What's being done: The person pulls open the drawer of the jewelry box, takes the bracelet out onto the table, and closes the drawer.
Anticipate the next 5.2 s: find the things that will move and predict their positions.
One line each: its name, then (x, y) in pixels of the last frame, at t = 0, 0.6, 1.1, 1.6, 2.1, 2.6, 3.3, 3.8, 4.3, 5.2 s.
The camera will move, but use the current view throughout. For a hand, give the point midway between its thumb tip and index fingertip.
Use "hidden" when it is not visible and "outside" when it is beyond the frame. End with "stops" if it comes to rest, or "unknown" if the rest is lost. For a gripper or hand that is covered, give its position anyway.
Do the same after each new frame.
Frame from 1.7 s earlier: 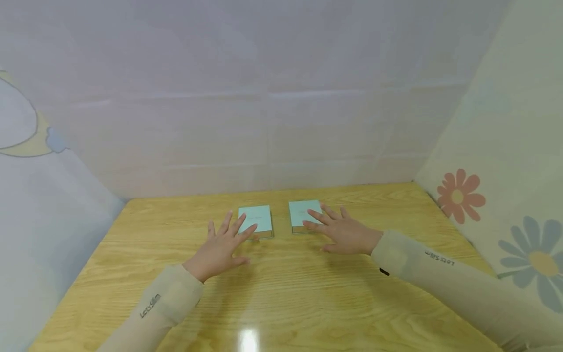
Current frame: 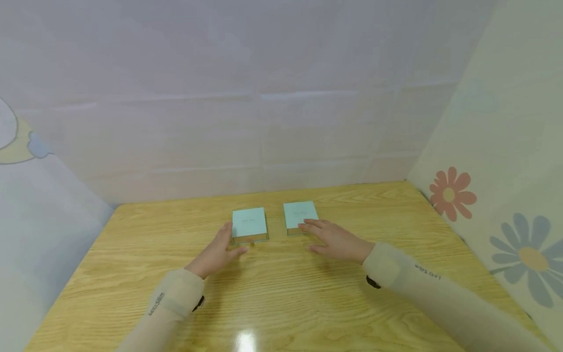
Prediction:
left hand: (246, 235) (240, 231) (237, 228) (236, 226) stops
right hand: (310, 238) (306, 239) (300, 236) (296, 234) (288, 235) (280, 237) (271, 240) (266, 243) (262, 245) (254, 245)

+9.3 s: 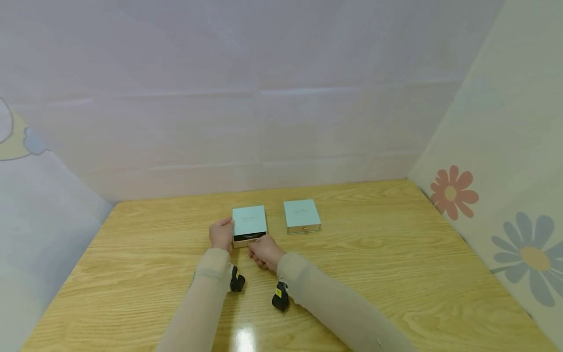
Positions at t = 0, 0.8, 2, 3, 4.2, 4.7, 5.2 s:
right hand: (254, 251) (254, 255) (255, 258) (255, 262) (255, 265) stops

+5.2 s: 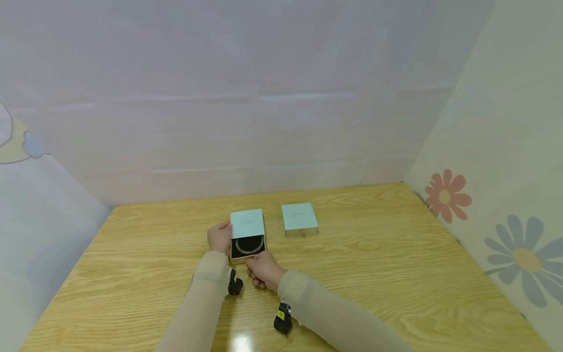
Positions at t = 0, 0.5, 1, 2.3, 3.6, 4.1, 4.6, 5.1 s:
right hand: (253, 270) (253, 272) (253, 273) (254, 275) (247, 253) (245, 249) (245, 253) (246, 260)

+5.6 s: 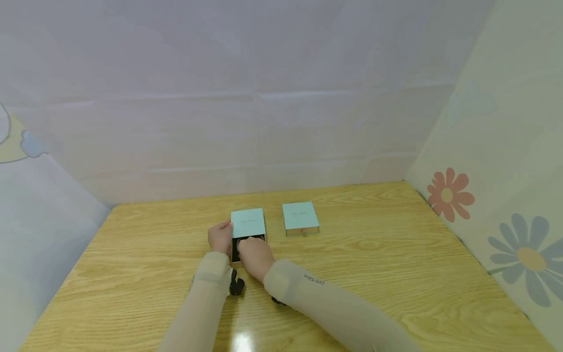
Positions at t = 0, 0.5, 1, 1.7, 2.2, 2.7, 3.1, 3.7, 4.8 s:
silver bangle bracelet: (247, 244) (247, 243) (247, 241) (247, 243) (248, 238) (253, 238) (256, 239) (265, 236) (281, 232)
right hand: (247, 258) (246, 258) (246, 256) (248, 251) (251, 247) (257, 235) (265, 232) (276, 229) (293, 225)

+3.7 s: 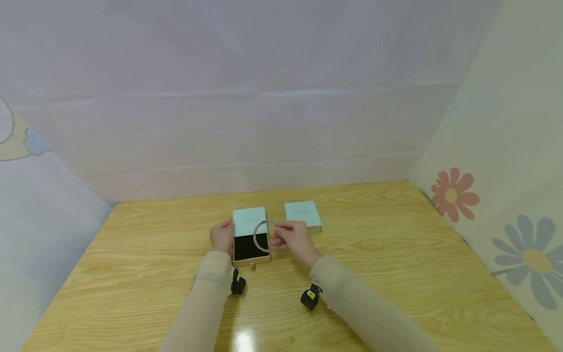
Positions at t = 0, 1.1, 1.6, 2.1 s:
silver bangle bracelet: (267, 236) (282, 231) (289, 229) (298, 227)
right hand: (278, 228) (295, 224) (302, 223) (312, 222)

